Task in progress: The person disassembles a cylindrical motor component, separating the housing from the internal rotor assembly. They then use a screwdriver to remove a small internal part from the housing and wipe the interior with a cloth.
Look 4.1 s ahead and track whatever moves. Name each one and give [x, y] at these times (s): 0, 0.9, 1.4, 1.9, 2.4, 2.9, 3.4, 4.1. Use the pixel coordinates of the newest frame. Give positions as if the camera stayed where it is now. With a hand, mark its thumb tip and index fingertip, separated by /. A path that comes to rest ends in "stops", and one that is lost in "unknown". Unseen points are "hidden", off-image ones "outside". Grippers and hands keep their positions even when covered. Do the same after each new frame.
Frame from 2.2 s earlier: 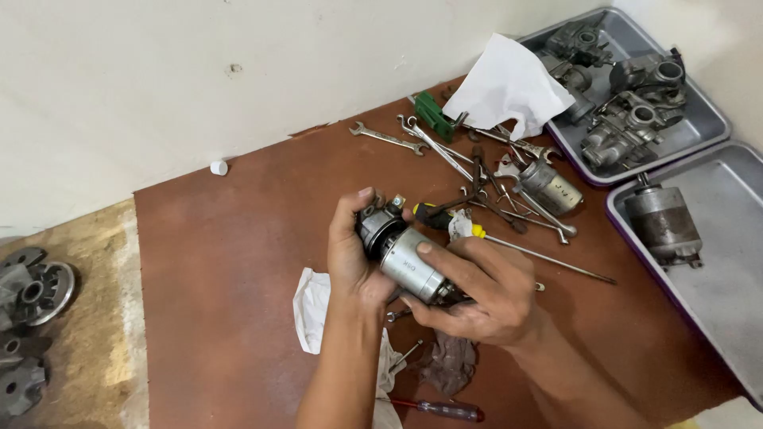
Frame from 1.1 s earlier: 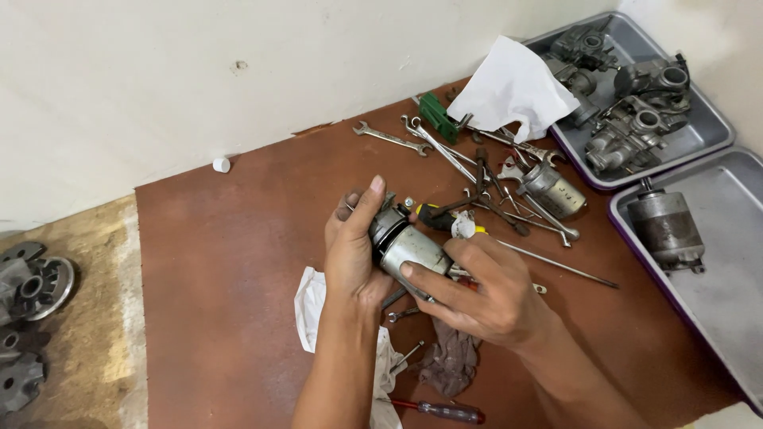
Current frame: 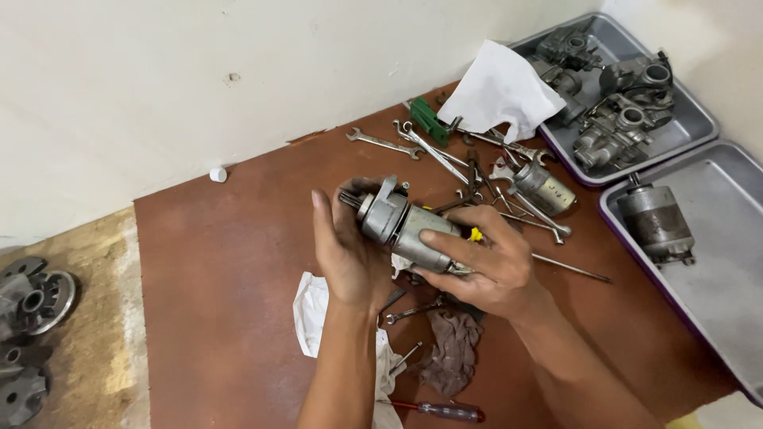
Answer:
silver cylindrical motor housing: [427, 238] [436, 231] [422, 218] [422, 218] [417, 211] [433, 205] stops
motor end cap with splined rotor shaft: [381, 212] [386, 214] [372, 204] [378, 201] [366, 204] [379, 201] stops
left hand: [307, 193]/[367, 180] [384, 204]/[353, 172] [415, 219]/[359, 174] [404, 210]/[373, 180] [416, 212]/[339, 180] [373, 223]/[342, 161] [375, 191]/[356, 168] [368, 189]/[363, 180]
right hand: [420, 266]/[427, 237] [433, 259]/[436, 231] [435, 266]/[456, 191] [448, 242]/[441, 228] [455, 221]/[454, 212] [473, 207]/[472, 203] [472, 208]/[473, 202] [474, 208]/[475, 185]

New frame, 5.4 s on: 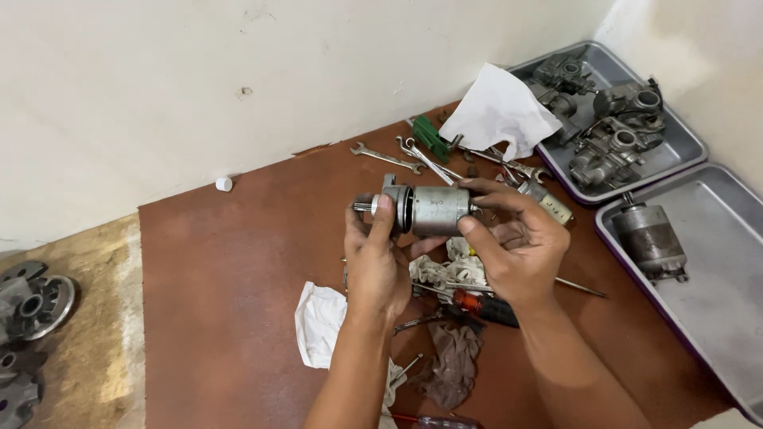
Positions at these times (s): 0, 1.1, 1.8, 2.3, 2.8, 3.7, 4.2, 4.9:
silver cylindrical motor housing: [440, 211] [442, 214] [442, 216] [435, 220] [446, 216] [448, 216] [451, 232] [464, 251]
motor end cap with splined rotor shaft: [391, 207] [392, 208] [393, 208] [385, 209] [395, 209] [399, 211] [404, 215] [421, 228]
left hand: [381, 198]/[374, 196] [384, 194]/[377, 193] [387, 198]/[375, 195] [380, 195]/[366, 192] [382, 198]/[374, 199] [387, 193]/[380, 199] [402, 201]/[384, 203] [421, 210]/[403, 211]
right hand: [460, 216]/[477, 198] [471, 208]/[473, 206] [475, 212]/[477, 215] [468, 222]/[473, 232] [441, 236]/[483, 222] [453, 230]/[485, 212] [433, 250]/[434, 217] [435, 262]/[439, 228]

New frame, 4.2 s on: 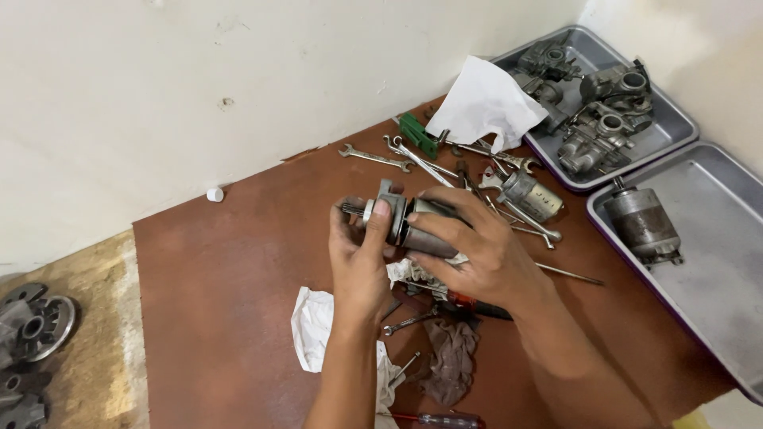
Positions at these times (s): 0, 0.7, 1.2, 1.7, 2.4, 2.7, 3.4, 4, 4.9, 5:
silver cylindrical motor housing: [432, 230] [447, 248] [443, 246] [443, 248] [447, 248] [449, 246] [440, 229] [421, 216] [410, 210] [412, 209]
motor end cap with splined rotor shaft: [385, 216] [403, 227] [403, 225] [403, 226] [407, 224] [408, 223] [393, 217] [371, 212] [364, 209] [364, 209]
left hand: [381, 202]/[366, 204] [402, 210]/[385, 211] [400, 207]/[388, 210] [403, 206]/[388, 212] [412, 214]/[394, 205] [415, 221]/[392, 195] [443, 236]/[384, 194] [430, 226]/[354, 192] [404, 209]/[344, 195] [401, 210]/[342, 197]
right hand: [414, 249]/[411, 216] [417, 261]/[418, 227] [416, 264]/[419, 227] [419, 268]/[422, 222] [415, 269]/[438, 212] [420, 264]/[438, 212] [419, 264]/[455, 197] [451, 210]/[450, 202] [420, 233]/[437, 194] [420, 234]/[439, 195]

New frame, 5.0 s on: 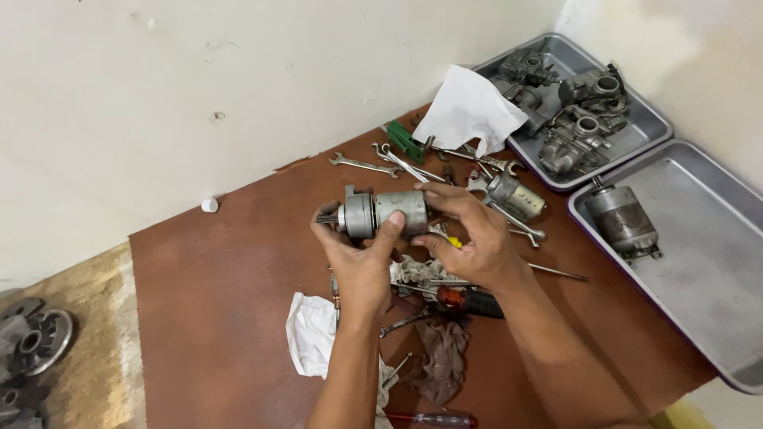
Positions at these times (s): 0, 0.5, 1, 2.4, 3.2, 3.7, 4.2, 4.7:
silver cylindrical motor housing: [402, 213] [401, 212] [393, 214] [408, 218] stops
motor end cap with splined rotor shaft: [356, 214] [359, 214] [352, 211] [365, 215] stops
left hand: [391, 215]/[335, 204] [408, 220]/[339, 197] [391, 215]/[333, 191] [419, 229]/[343, 195] [422, 232]/[349, 202] stops
right hand: [410, 236]/[426, 198] [409, 233]/[426, 198] [427, 213]/[428, 203] [440, 215]/[433, 204] [447, 217]/[441, 238] [449, 211]/[440, 233] [448, 221]/[444, 229] [446, 219]/[439, 229]

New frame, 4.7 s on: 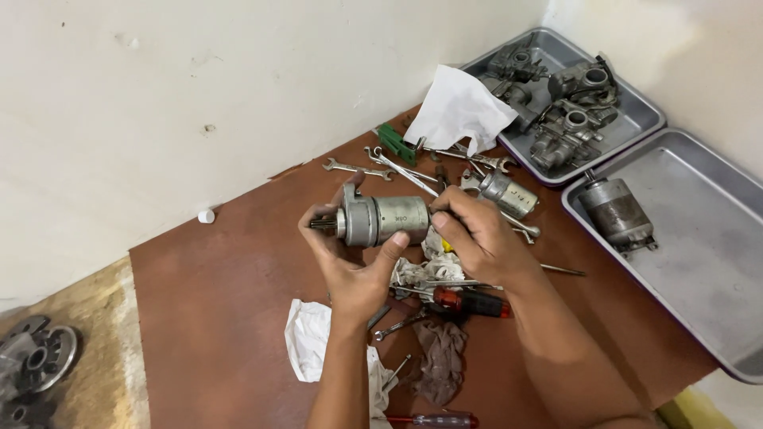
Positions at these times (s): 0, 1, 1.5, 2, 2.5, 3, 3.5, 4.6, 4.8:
silver cylindrical motor housing: [403, 220] [397, 218] [402, 219] [406, 221] [402, 219] [400, 223] [395, 233] stops
motor end cap with splined rotor shaft: [358, 220] [350, 217] [355, 218] [358, 216] [355, 213] [356, 213] [348, 224] stops
left hand: [408, 232]/[335, 206] [410, 231]/[331, 200] [414, 234]/[334, 202] [420, 237]/[340, 198] [411, 236]/[335, 194] [405, 235]/[337, 192] [401, 251]/[332, 195] [385, 245]/[317, 186] [388, 242]/[315, 184]
right hand: [436, 218]/[430, 228] [432, 217]/[433, 209] [434, 212]/[433, 215] [438, 217]/[431, 221] [439, 221]/[431, 233] [430, 217]/[436, 241] [426, 229]/[433, 258] [419, 236]/[415, 247] [405, 244]/[411, 205]

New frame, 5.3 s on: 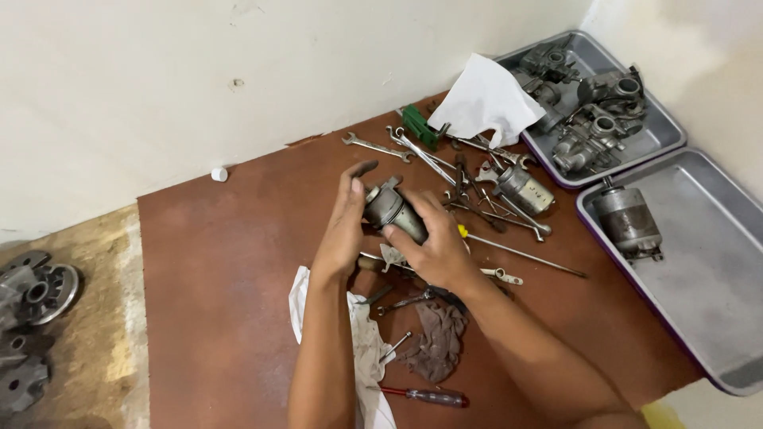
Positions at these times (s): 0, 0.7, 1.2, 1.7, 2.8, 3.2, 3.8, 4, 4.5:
silver cylindrical motor housing: [405, 223] [415, 237] [433, 222] [429, 227] [465, 206] [459, 211] [413, 234] [403, 237] [399, 238]
motor end cap with splined rotor shaft: [383, 201] [399, 207] [420, 193] [414, 200] [458, 175] [451, 179] [400, 207] [387, 211] [379, 217]
small armature with copper commutator: hidden [347, 267] [343, 246] [351, 239] [404, 157] [411, 154] [399, 161] stops
left hand: [352, 180]/[368, 162] [355, 183]/[382, 173] [360, 252]/[340, 236] [363, 247]/[363, 237] [408, 153]/[403, 151] [435, 147]/[402, 132] [392, 157]/[389, 159] [403, 201]/[387, 170] [397, 204]/[386, 199]
right hand: [387, 227]/[392, 194] [422, 201]/[395, 209] [443, 183]/[418, 199] [436, 192]/[417, 207] [482, 174]/[453, 190] [475, 177]/[449, 193] [412, 206]/[406, 208] [388, 219]/[390, 223] [374, 245]/[389, 218]

